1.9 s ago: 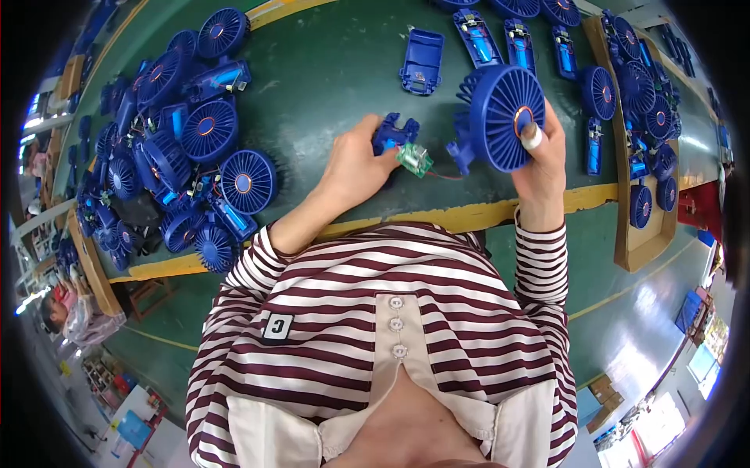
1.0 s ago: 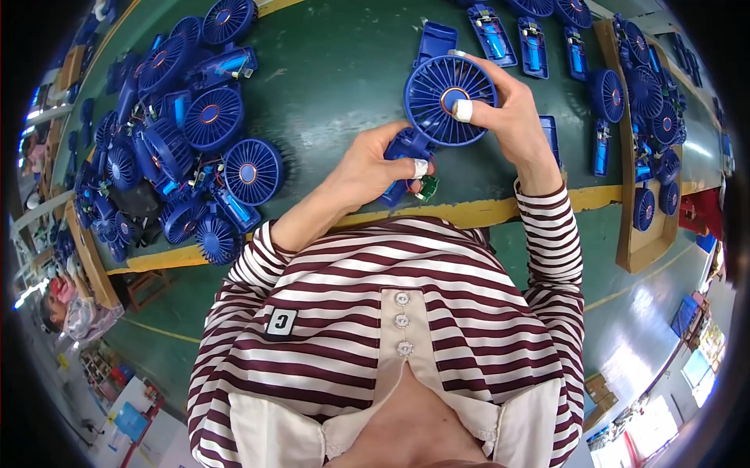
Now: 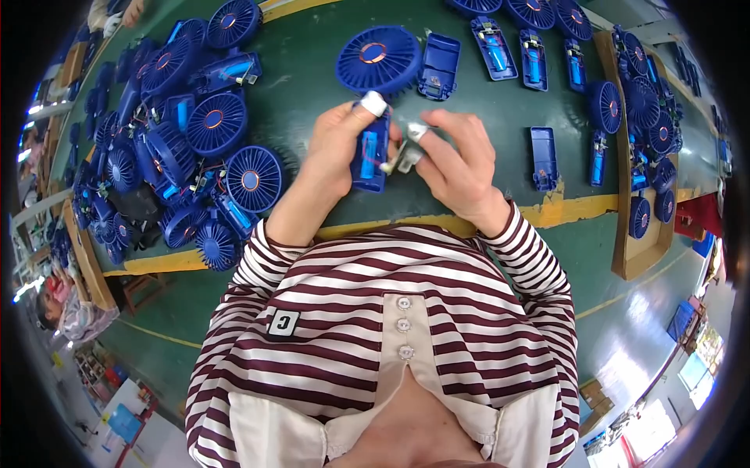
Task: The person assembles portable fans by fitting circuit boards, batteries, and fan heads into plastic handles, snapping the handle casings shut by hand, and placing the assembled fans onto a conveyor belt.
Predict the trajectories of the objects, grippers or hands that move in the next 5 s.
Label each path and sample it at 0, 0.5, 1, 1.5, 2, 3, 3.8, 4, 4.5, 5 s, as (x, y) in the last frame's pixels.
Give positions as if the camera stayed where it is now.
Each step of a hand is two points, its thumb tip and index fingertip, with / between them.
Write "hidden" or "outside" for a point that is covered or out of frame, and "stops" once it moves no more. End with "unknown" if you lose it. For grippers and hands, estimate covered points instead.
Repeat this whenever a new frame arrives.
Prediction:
blue round fan head: (379, 60) (413, 81) (374, 68) (368, 62) (377, 78) (375, 78) (380, 79) stops
blue fan handle with battery: (370, 152) (383, 185) (377, 166) (376, 153) (382, 163) (385, 165) (385, 164) (384, 165) (386, 167) (391, 168)
small green circuit board: (409, 156) (365, 152) (365, 155) (374, 150) (377, 138) (384, 130) hidden hidden hidden hidden
left hand: (374, 98)/(387, 110) (393, 146)/(402, 133) (368, 112)/(388, 115) (367, 111)/(386, 110) (363, 117)/(380, 120) (365, 120)/(385, 121) (384, 135)/(392, 136) (384, 135)/(391, 139) (384, 134)/(391, 142) (385, 131)/(395, 132)
right hand: (422, 151)/(421, 132) (393, 149)/(382, 134) (394, 160)/(390, 150) (396, 154)/(395, 148) (405, 148)/(398, 133) (414, 131)/(398, 121) (407, 150)/(398, 134) (406, 148)/(397, 136) (408, 144)/(405, 140) (414, 140)/(402, 134)

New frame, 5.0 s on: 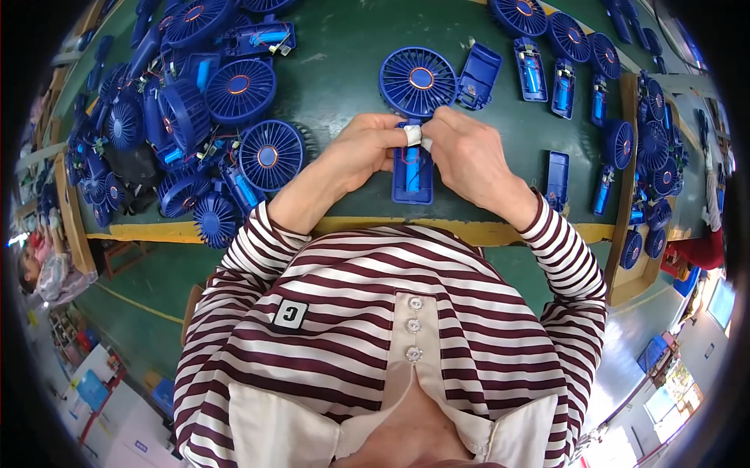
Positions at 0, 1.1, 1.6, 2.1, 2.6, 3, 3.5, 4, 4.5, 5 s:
blue round fan head: (418, 82) (385, 72) (384, 72) (411, 71) (400, 82) (408, 76) (410, 78) (409, 77) (406, 77) (402, 64)
blue fan handle with battery: (412, 167) (398, 156) (396, 157) (423, 160) (409, 169) (425, 162) (420, 160) stops
small green circuit board: hidden (392, 133) (396, 133) (406, 134) (415, 135) (423, 136) hidden hidden hidden hidden
blue handle cover: (478, 76) (463, 105) (471, 107) (450, 118) (438, 128) (468, 157) (425, 152) stops
left hand: (413, 129)/(423, 132) (391, 126)/(405, 121) (393, 123)/(404, 124) (418, 129)/(428, 126) (402, 135)/(411, 129) (416, 123)/(426, 125) (399, 104)/(426, 117) (419, 120)/(432, 129) (419, 121)/(430, 128) (417, 115)/(428, 115)
right hand: (442, 143)/(431, 135) (475, 93)/(465, 76) (480, 138)/(488, 107) (454, 142)/(466, 101) (444, 152)/(462, 108) (458, 177)/(484, 139) (419, 176)/(444, 132) (414, 177)/(442, 130) (416, 178)/(443, 137) (415, 155)/(416, 144)

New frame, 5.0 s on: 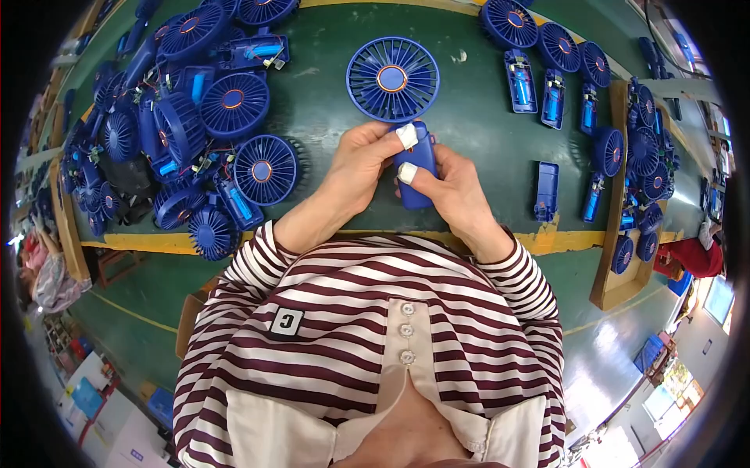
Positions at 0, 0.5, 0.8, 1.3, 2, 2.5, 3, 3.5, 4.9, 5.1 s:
blue round fan head: (393, 80) (394, 80) (388, 58) outside outside stops
blue fan handle with battery: (411, 168) (416, 170) (423, 143) (447, 56) outside stops
blue handle cover: (415, 165) (419, 167) (427, 140) (449, 54) outside stops
blue round fan head: hidden hidden outside outside outside hidden (539, 141) (532, 132) (448, 79) (438, 71)
blue fan handle with battery: hidden hidden (562, 7) (562, 7) (562, 7) outside (410, 134) (402, 122) (387, 164) (403, 157)
small green circuit board: hidden hidden hidden (544, 10) outside outside (457, 147) (458, 152) (450, 139) (457, 145)
left hand: (408, 130)/(418, 129) (419, 150)/(424, 129) (410, 129)/(418, 109) (411, 141)/(420, 128) (412, 139)/(420, 130) (411, 143)/(417, 134) (410, 139)/(416, 118) (424, 150)/(413, 124) (417, 117)/(426, 135) (425, 110)/(429, 126)
right hand: (405, 169)/(407, 158) (412, 171)/(414, 157) (418, 141)/(420, 131) outside outside unknown

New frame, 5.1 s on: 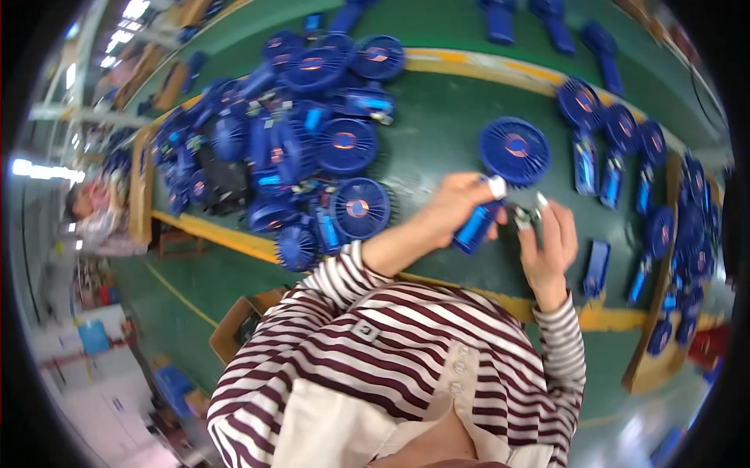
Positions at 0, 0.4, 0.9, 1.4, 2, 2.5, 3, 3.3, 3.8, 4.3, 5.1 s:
blue round fan head: (514, 151) (528, 181) (562, 215) (553, 215) (496, 143) (501, 161) (499, 163) (500, 163) (500, 167) (500, 169) (502, 174)
blue fan handle with battery: (477, 222) (482, 247) (468, 262) (465, 265) (486, 215) (486, 234) (486, 237) (487, 237) (488, 240) (484, 241) (483, 248)
small green circuit board: (524, 218) (495, 216) (480, 231) (476, 242) (481, 219) (491, 212) (499, 206) (501, 205) (499, 212) hidden hidden
left hand: (500, 183)/(502, 198) (502, 209)/(510, 219) (502, 236)/(502, 250) (499, 230)/(503, 242) (485, 188)/(499, 187) (487, 189)/(497, 200) (483, 189)/(494, 200) (483, 191)/(494, 201) (483, 195)/(495, 206) (493, 215)/(498, 218) (492, 218)/(494, 228)
right hand: (526, 222)/(540, 203) (505, 241)/(505, 218) (501, 235)/(502, 224) (495, 270)/(499, 246) (501, 230)/(503, 226) (513, 229)/(512, 218) (521, 214)/(516, 205) (517, 221)/(514, 207) (513, 227)/(509, 212) (503, 232)/(504, 222) (503, 237)/(505, 233)

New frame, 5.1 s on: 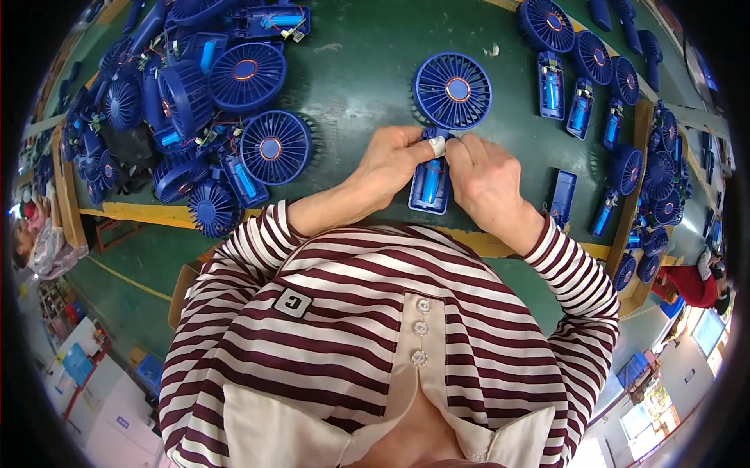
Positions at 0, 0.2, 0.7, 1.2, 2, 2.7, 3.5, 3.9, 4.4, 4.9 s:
blue round fan head: (452, 91) (454, 92) (443, 89) (451, 86) (447, 89) (451, 89) (444, 75) (442, 73) (441, 72) outside
blue fan handle with battery: (431, 177) (434, 177) (444, 180) (452, 177) (454, 177) (448, 175) (457, 169) (462, 172) (460, 170) (533, 60)
blue handle cover: (562, 198) (562, 198) (562, 198) (553, 202) (504, 180) (454, 170) (458, 165) (461, 167) (461, 166) (522, 60)
left hand: (442, 142)/(443, 154) (441, 140)/(443, 151) (433, 142)/(442, 143) (441, 135)/(451, 141) (446, 132)/(457, 141) (437, 110)/(458, 130) (454, 127)/(461, 131) (452, 134)/(460, 127) (455, 146)/(463, 128) (430, 114)/(441, 101)
right hand: (456, 164)/(458, 159) (458, 162)/(459, 157) (484, 165)/(497, 151) (551, 183)/(575, 167) (488, 210)/(523, 177) (441, 206)/(476, 163) (450, 188)/(484, 161) (443, 163)/(444, 155) (444, 166)/(445, 156) (485, 72)/(488, 60)

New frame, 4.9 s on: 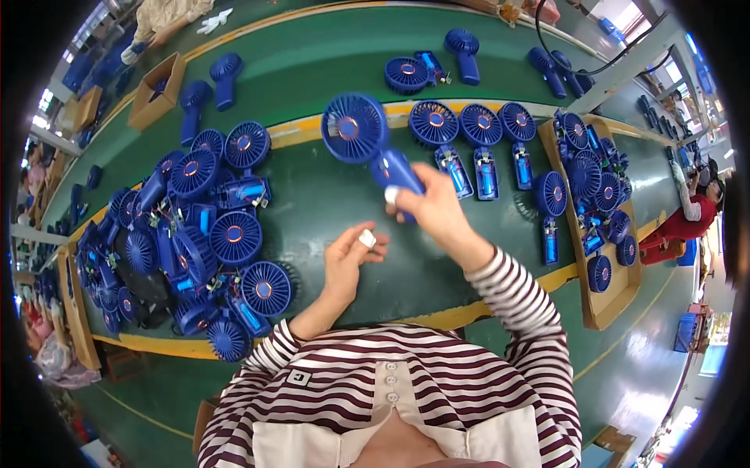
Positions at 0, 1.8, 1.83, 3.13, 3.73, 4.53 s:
blue fan handle with battery: (398, 181) (362, 94) (362, 94) hidden hidden hidden
blue handle cover: (398, 181) (362, 94) (362, 94) hidden hidden hidden
blue round fan head: (405, 74) (467, 151) (468, 169) (438, 227) (420, 216) (395, 196)
blue fan handle with battery: (430, 66) (386, 229) (389, 236) (378, 257) (388, 273) (368, 263)
small green circuit board: (443, 78) (430, 226) (434, 236) (416, 277) (418, 266) (408, 256)
left hand: (369, 237)/(376, 224) (399, 256)/(399, 252) (402, 262)/(401, 260) (396, 244)/(394, 240) (410, 263)/(410, 248) (379, 223)/(388, 234)
right hand: (392, 194)/(394, 181) (473, 150)/(488, 122) (476, 170)/(489, 145) (462, 236)/(434, 228) (428, 230)/(426, 208) (418, 256)/(420, 239)

